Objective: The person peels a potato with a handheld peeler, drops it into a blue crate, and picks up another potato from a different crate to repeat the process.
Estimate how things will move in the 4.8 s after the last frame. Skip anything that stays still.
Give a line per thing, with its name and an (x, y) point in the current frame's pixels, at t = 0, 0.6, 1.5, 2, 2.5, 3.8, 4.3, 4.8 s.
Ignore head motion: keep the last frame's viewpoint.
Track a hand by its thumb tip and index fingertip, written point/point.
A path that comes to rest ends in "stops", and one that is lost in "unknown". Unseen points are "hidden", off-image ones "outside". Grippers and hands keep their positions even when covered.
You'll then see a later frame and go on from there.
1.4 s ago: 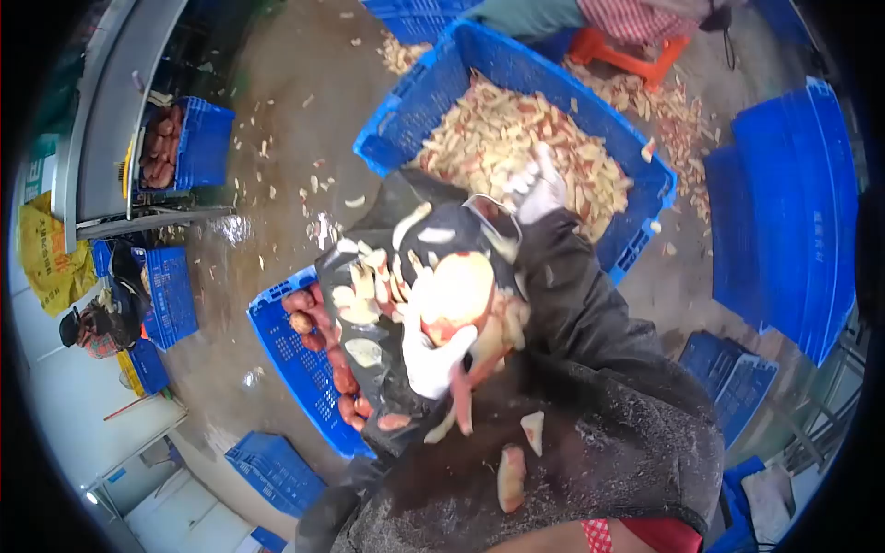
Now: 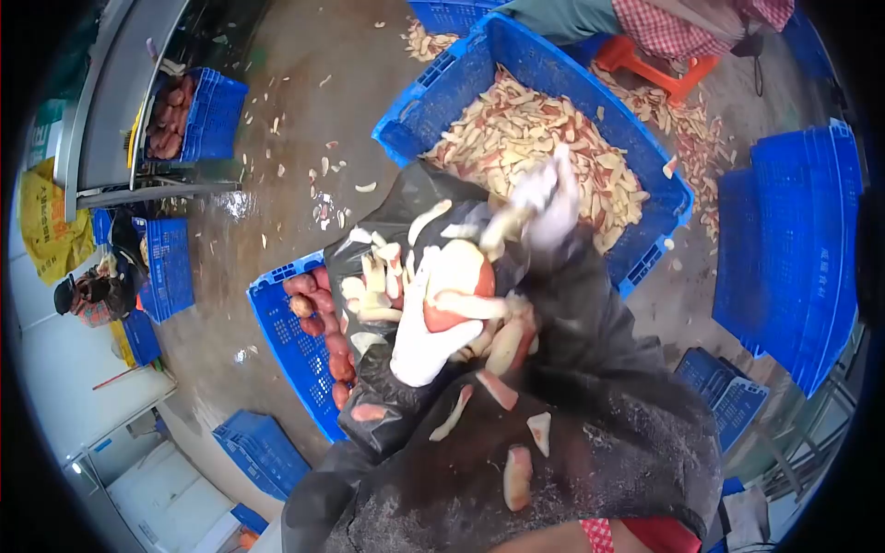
red-skinned potato: (458, 286) (465, 283) (462, 311) (492, 307) (481, 311) (478, 304) (463, 292) (461, 286)
metal handheld peeler: (503, 227) (493, 223) (502, 236) (512, 290) (507, 256) (492, 251) (502, 227) (509, 237)
left hand: (480, 327)/(436, 255) (445, 307)/(436, 266) (485, 346)/(476, 285) (496, 335)/(490, 283) (493, 321)/(479, 289) (490, 338)/(450, 292) (482, 322)/(439, 266) (453, 297)/(433, 248)
right hand: (574, 149)/(555, 185) (547, 159)/(546, 181) (573, 144)/(565, 187) (563, 176)/(557, 218) (557, 171)/(553, 194) (541, 161)/(536, 195) (565, 152)/(551, 177) (564, 158)/(550, 189)

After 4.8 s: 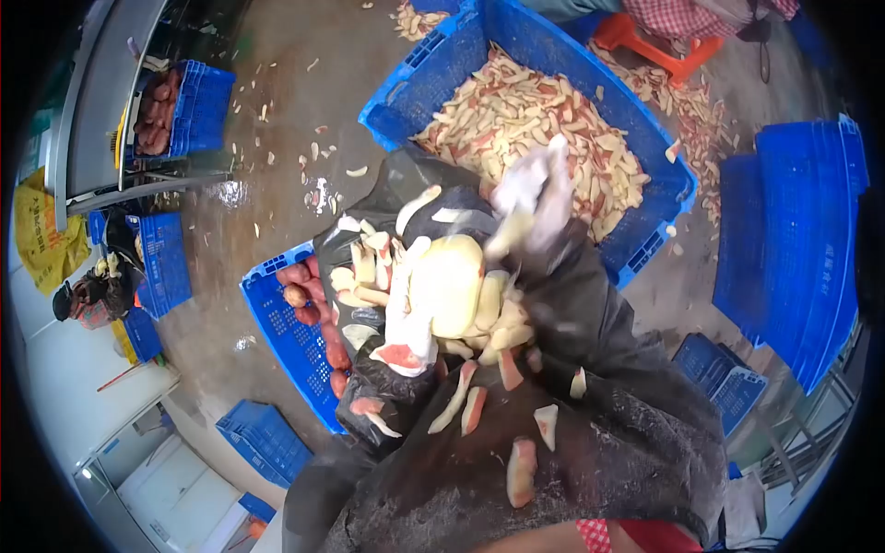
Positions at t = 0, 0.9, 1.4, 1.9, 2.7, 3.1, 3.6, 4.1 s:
red-skinned potato: (451, 282) (440, 289) (437, 276) (444, 272) (438, 264) (457, 267) (440, 297) hidden
metal handheld peeler: (501, 231) (485, 236) (485, 242) (489, 251) (474, 221) (474, 227) (489, 225) (479, 238)
left hand: (442, 295)/(421, 241) (453, 316)/(447, 259) (450, 309)/(433, 242) (441, 296)/(432, 240) (398, 267)/(422, 249) (469, 306)/(444, 252) (475, 339)/(460, 291) (228, 212)/(204, 181)
right hand: (561, 144)/(546, 178) (552, 147)/(535, 187) (538, 151)/(525, 190) (543, 155)/(533, 201) (540, 129)/(522, 170) (513, 132)/(504, 168) (542, 141)/(540, 172) (426, 171)/(418, 147)

